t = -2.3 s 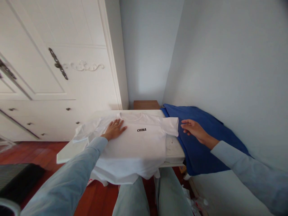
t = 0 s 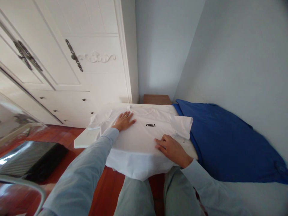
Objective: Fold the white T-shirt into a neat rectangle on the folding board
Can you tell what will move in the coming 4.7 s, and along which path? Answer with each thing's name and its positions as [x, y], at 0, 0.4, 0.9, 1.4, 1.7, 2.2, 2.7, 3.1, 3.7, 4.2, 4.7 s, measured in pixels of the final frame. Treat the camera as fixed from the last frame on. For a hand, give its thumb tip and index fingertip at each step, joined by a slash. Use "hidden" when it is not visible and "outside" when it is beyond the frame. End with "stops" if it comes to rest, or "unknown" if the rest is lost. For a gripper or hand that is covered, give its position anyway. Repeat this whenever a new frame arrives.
white T-shirt with CHINA print: [140, 143] [140, 142] [139, 141] [139, 139] [140, 140] [139, 141] [139, 141] [141, 140] [138, 138] [136, 139] [135, 139]
right hand: [157, 146]/[154, 141] [167, 138]/[167, 139] [186, 120]/[189, 119] [190, 113]/[191, 114] [184, 119]/[183, 117] [182, 124]/[185, 119] [185, 122]/[187, 118] [184, 119]/[185, 118] [165, 131]/[162, 122] [169, 136]/[166, 131] [161, 132]/[161, 122]

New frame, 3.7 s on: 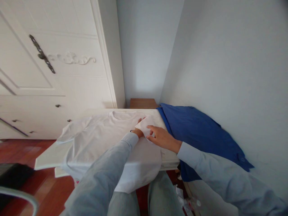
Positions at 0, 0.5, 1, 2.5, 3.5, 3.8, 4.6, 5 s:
right hand: [148, 137]/[146, 128] [153, 142]/[150, 137] [145, 138]/[146, 127] [153, 115]/[148, 118] [151, 120]/[147, 118] [155, 140]/[150, 129] [161, 137]/[158, 135] [161, 141]/[155, 137]

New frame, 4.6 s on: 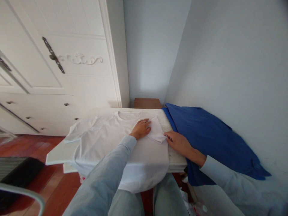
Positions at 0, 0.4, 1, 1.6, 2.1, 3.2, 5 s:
white T-shirt with CHINA print: [122, 148] [122, 148] [122, 148] [122, 148] [122, 147] [123, 148] [135, 146]
left hand: [150, 127]/[151, 122] [150, 126]/[152, 122] [152, 127]/[152, 122] [151, 127]/[152, 122] [151, 127]/[152, 122] [151, 127]/[151, 121] [76, 125]/[74, 129]
right hand: [167, 138]/[163, 136] [167, 142]/[161, 138] [164, 151]/[158, 146] [163, 151]/[159, 142] [158, 148]/[157, 138] [155, 125]/[155, 119] [85, 150]/[85, 141]

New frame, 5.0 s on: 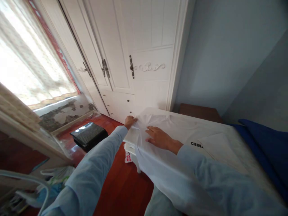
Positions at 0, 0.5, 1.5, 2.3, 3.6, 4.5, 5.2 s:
white T-shirt with CHINA print: [184, 156] [181, 156] [185, 156] [184, 152] [184, 156] [175, 157] [183, 155]
left hand: [138, 117]/[135, 120] [140, 116]/[138, 116] [143, 132]/[145, 129] [142, 132]/[145, 130] [149, 135]/[149, 127] [156, 129]/[156, 124] [171, 125]/[168, 118]
right hand: [146, 140]/[146, 132] [145, 129]/[145, 127] [160, 121]/[161, 120] [157, 114]/[155, 112] [153, 124]/[151, 118] [183, 135]/[182, 126] [212, 131]/[209, 125]

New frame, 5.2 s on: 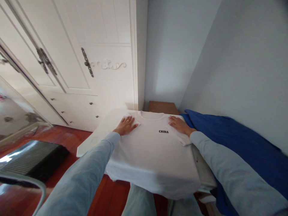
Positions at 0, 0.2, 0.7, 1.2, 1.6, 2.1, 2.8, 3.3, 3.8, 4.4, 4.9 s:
white T-shirt with CHINA print: [151, 150] [151, 150] [150, 152] [149, 153] [151, 155] [151, 155] [152, 158] [154, 161] [154, 157] [155, 161] [153, 160]
left hand: [137, 124]/[134, 118] [137, 125]/[134, 118] [131, 126]/[131, 118] [120, 157]/[124, 140] [115, 154]/[117, 140] [96, 160]/[95, 152] [131, 165]/[131, 156] [171, 149]/[166, 137] [177, 143]/[172, 136] [196, 149]/[188, 135] [197, 150]/[189, 136]
right hand: [170, 123]/[168, 119] [170, 123]/[168, 118] [168, 141]/[164, 130] [176, 178]/[168, 159] [186, 181]/[180, 161] [209, 205]/[203, 197] [197, 198]/[191, 193] [203, 204]/[204, 198] [210, 207]/[200, 205] outside/[207, 213] outside

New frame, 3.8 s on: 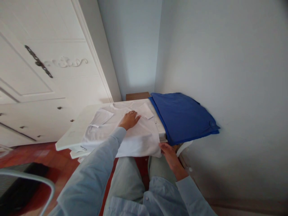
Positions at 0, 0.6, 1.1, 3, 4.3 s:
white T-shirt with CHINA print: [126, 131] [128, 133] [127, 134] [129, 134] [127, 139]
left hand: [141, 116]/[139, 114] [154, 117]/[151, 111] [155, 118]/[152, 111] [108, 160]/[108, 158] [91, 189]/[90, 189]
right hand: [159, 143]/[157, 147] [163, 150]/[162, 150] [159, 168]/[160, 170] [162, 165]/[162, 162] [165, 167]/[166, 163]

